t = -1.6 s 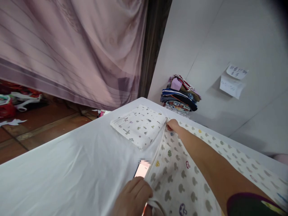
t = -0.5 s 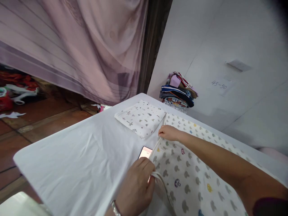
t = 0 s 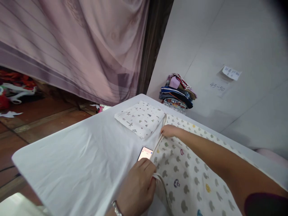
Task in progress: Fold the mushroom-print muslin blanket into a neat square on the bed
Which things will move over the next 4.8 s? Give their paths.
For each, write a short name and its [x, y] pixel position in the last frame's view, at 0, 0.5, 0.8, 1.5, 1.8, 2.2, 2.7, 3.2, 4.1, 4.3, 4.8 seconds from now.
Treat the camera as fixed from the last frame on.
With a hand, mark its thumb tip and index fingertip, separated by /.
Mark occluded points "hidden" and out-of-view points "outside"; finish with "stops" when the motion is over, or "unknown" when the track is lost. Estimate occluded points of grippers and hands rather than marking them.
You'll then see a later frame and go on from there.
mushroom-print muslin blanket: [198, 173] [197, 177] [198, 177] [205, 157] [203, 155] [196, 146] [196, 146] [199, 152] [216, 153] [224, 165] [242, 197]
smartphone with lit screen: [144, 156] [144, 156] [144, 156] [142, 175] [141, 174] [131, 171] [106, 159] [110, 153] stops
left hand: [151, 178]/[156, 180] [153, 182]/[159, 182] [155, 186]/[161, 186] [172, 213]/[173, 210] [172, 212]/[172, 210] [173, 214]/[173, 211] [172, 213]/[171, 209] [168, 213]/[169, 209] [150, 178]/[152, 180] [147, 176]/[148, 177] [140, 173]/[142, 173]
right hand: [165, 135]/[162, 134] [162, 127]/[159, 128] [160, 132]/[155, 130] [154, 178]/[133, 170] [150, 178]/[131, 171] [139, 176]/[122, 170] [114, 163]/[95, 157] [156, 132]/[152, 128] [160, 127]/[160, 127] [167, 136]/[165, 134] outside

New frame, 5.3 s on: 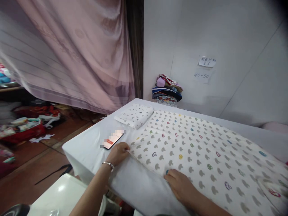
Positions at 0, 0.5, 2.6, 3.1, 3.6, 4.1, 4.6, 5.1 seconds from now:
mushroom-print muslin blanket: [202, 153] [202, 148] [188, 139] [184, 141] [195, 144] [194, 142] [194, 141] [196, 141]
right hand: [173, 183]/[167, 185] [171, 174]/[167, 176] outside outside outside outside [285, 169]/[287, 169] outside

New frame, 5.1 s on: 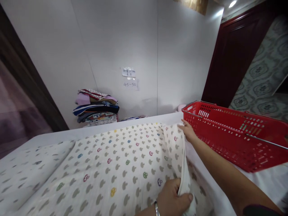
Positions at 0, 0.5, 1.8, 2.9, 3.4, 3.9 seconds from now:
mushroom-print muslin blanket: [124, 165] [119, 174] [95, 178] [86, 181] [91, 190] [98, 186]
left hand: [192, 199]/[192, 197] [186, 196]/[187, 193] outside outside outside outside
right hand: [179, 126]/[182, 119] [175, 126]/[178, 118] [79, 149]/[80, 139] outside outside [151, 189]/[155, 169]

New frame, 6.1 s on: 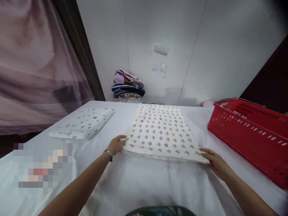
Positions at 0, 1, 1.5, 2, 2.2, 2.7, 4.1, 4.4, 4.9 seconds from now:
mushroom-print muslin blanket: [161, 131] [162, 137] [160, 134] stops
left hand: [126, 141]/[126, 138] [132, 164]/[134, 153] [136, 161]/[139, 156] [136, 160]/[142, 160] [135, 156]/[139, 158] [137, 169]/[140, 165] [139, 154]/[140, 153] [138, 154]/[140, 152] [143, 167]/[142, 158]
right hand: [201, 154]/[200, 150] [181, 176]/[175, 169] [179, 164]/[174, 163] [178, 167]/[177, 169] [180, 163]/[177, 164] [178, 173]/[173, 171] [183, 165]/[172, 162] [178, 165]/[173, 158] [180, 165]/[173, 160]

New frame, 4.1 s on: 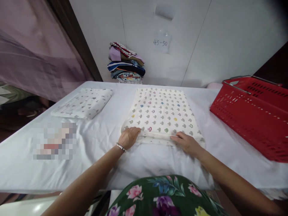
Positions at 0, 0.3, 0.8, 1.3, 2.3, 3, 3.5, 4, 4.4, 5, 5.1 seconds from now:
left hand: [139, 132]/[140, 131] [139, 132]/[141, 130] [143, 142]/[143, 135] [140, 135]/[140, 137] [141, 137]/[142, 138] [142, 141]/[142, 141] [144, 140]/[144, 140] [143, 133]/[144, 131] [139, 135]/[142, 137] [159, 138]/[159, 139] [158, 140]/[159, 140]
right hand: [181, 141]/[171, 139] [177, 141]/[172, 135] [178, 141]/[172, 137] [177, 141]/[173, 141] [176, 142]/[173, 143] [177, 145]/[172, 143] [178, 139]/[177, 141] unknown

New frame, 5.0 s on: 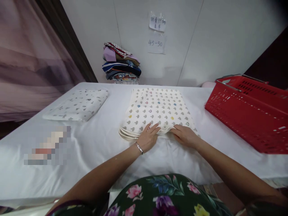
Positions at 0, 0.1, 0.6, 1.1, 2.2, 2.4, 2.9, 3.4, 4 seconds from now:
left hand: [157, 137]/[157, 138] [156, 139]/[157, 140] [153, 140]/[154, 141] [157, 152]/[155, 148] [155, 143]/[161, 138] [157, 148]/[161, 147] [153, 145]/[153, 147] [147, 145]/[149, 146] [134, 142]/[136, 145]
right hand: [175, 134]/[170, 133] [174, 137]/[171, 134] [174, 141]/[169, 138] [174, 145]/[170, 143] [183, 152]/[177, 153] [184, 149]/[178, 150] [183, 146]/[177, 147] [186, 151]/[183, 152] [195, 150]/[189, 149]

